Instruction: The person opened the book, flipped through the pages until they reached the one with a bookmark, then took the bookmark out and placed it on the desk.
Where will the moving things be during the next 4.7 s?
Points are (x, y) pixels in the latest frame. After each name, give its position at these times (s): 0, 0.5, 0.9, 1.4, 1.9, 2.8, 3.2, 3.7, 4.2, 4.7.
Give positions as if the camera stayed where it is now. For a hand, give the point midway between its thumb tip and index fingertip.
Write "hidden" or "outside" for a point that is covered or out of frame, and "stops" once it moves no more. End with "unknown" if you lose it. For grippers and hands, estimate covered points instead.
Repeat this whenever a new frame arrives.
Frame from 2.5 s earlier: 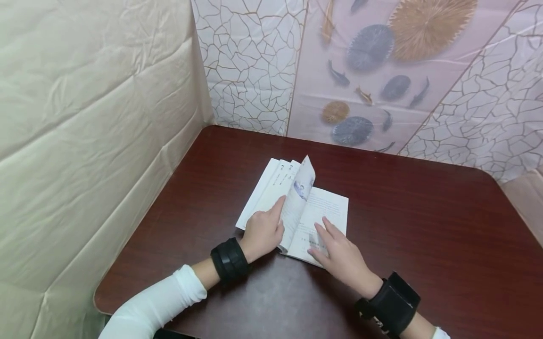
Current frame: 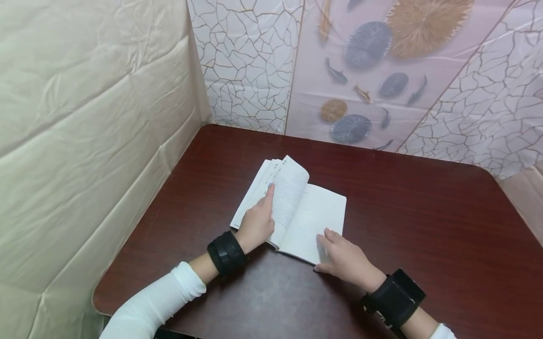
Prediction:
left hand: (276, 199) (281, 213) (286, 220) (288, 220) (299, 232) (272, 204) (281, 216) (296, 227) (293, 226) (277, 203)
right hand: (321, 251) (321, 253) (321, 255) (325, 259) (315, 231) (316, 251) (318, 253) (323, 241) (319, 218) (316, 247)

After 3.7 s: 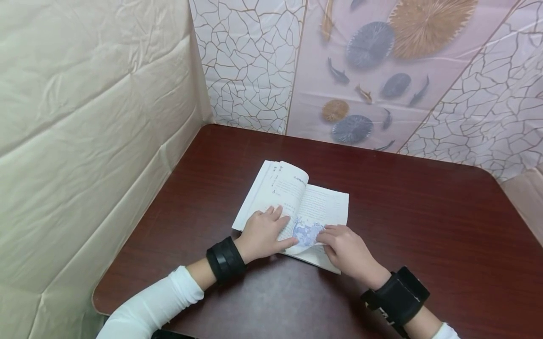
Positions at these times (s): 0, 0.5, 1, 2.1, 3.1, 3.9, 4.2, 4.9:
left hand: (297, 228) (294, 227) (278, 204) (280, 217) (303, 232) (281, 205) (281, 213) (291, 218)
right hand: (324, 242) (320, 219) (317, 248) (322, 254) (322, 238) (314, 252) (315, 251) (328, 239)

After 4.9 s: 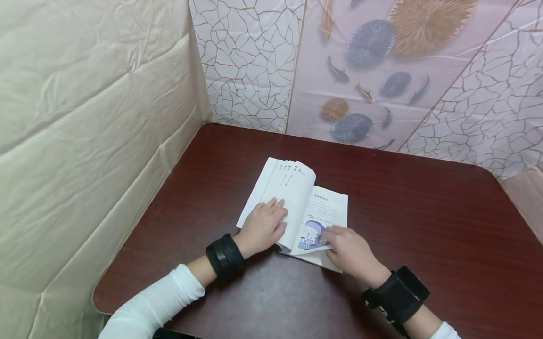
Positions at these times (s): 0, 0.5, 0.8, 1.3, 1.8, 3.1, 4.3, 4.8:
left hand: (291, 217) (301, 227) (303, 227) (282, 205) (285, 218) (300, 231) (287, 219) (289, 219)
right hand: (328, 238) (331, 215) (314, 218) (310, 249) (314, 251) (330, 218) (321, 254) (324, 259)

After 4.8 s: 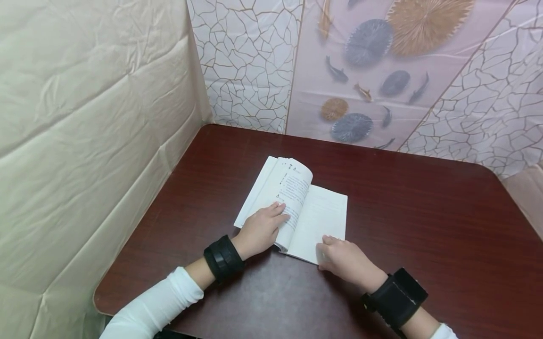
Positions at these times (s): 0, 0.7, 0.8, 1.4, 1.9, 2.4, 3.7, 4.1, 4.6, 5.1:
left hand: (288, 220) (298, 226) (301, 229) (298, 220) (277, 201) (287, 218) unknown
right hand: (324, 259) (326, 242) (323, 236) (325, 219) (318, 250) (318, 252) (323, 260) (327, 244) (326, 217) (319, 251)

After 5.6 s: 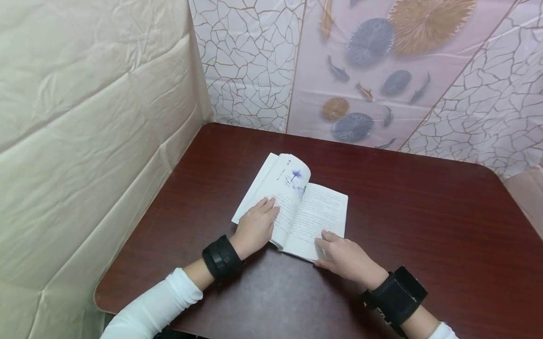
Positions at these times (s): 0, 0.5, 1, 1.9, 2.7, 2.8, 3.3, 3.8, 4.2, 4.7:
left hand: (281, 213) (295, 224) (298, 228) (277, 213) (301, 243) (300, 242) (290, 212) (276, 203) (277, 206) (282, 214)
right hand: (319, 251) (323, 244) (328, 218) (321, 250) (321, 237) (322, 232) (329, 225) (317, 250) stops

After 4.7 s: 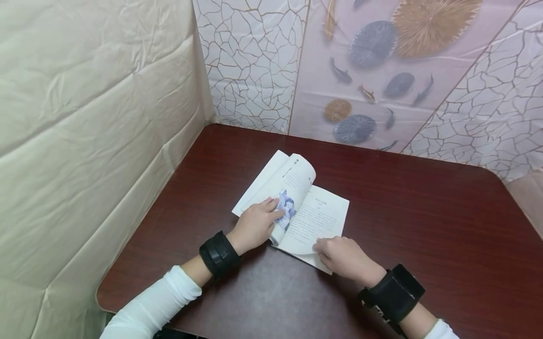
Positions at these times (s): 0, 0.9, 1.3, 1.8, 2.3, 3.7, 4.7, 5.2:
left hand: (284, 215) (297, 223) (284, 201) (275, 206) (279, 210) (298, 222) (284, 209) (286, 209)
right hand: (321, 253) (310, 223) (310, 243) (312, 249) (315, 252) (313, 223) (312, 250) (326, 248)

